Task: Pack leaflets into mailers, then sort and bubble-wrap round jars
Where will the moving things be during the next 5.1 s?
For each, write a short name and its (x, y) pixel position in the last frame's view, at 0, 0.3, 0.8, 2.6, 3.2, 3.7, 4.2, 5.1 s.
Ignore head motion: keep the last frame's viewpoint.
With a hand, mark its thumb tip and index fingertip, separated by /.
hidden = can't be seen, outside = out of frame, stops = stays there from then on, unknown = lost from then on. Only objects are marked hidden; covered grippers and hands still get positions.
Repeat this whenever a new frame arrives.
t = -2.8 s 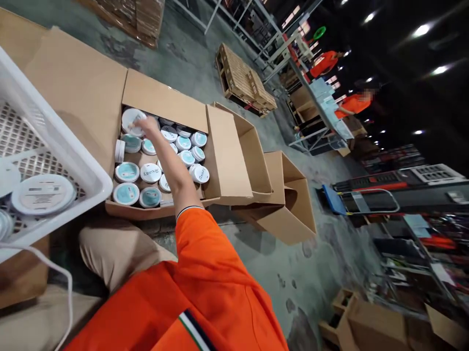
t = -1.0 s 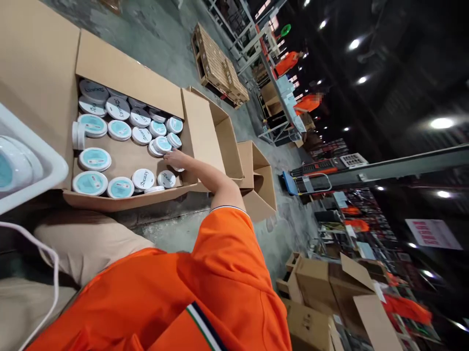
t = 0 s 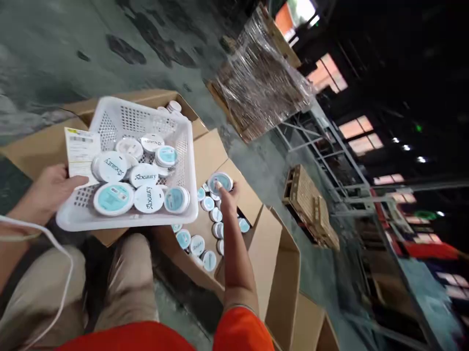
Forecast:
white perforated plastic basket: (132, 164) outside hidden hidden hidden hidden hidden hidden
barcode order slip: (82, 154) outside hidden hidden hidden hidden hidden hidden
round white and teal jar: (220, 184) (128, 203) hidden hidden hidden hidden hidden hidden
left hand: (94, 170)/(85, 170) outside unknown
right hand: (208, 182)/(213, 178) (161, 150)/(168, 131) unknown

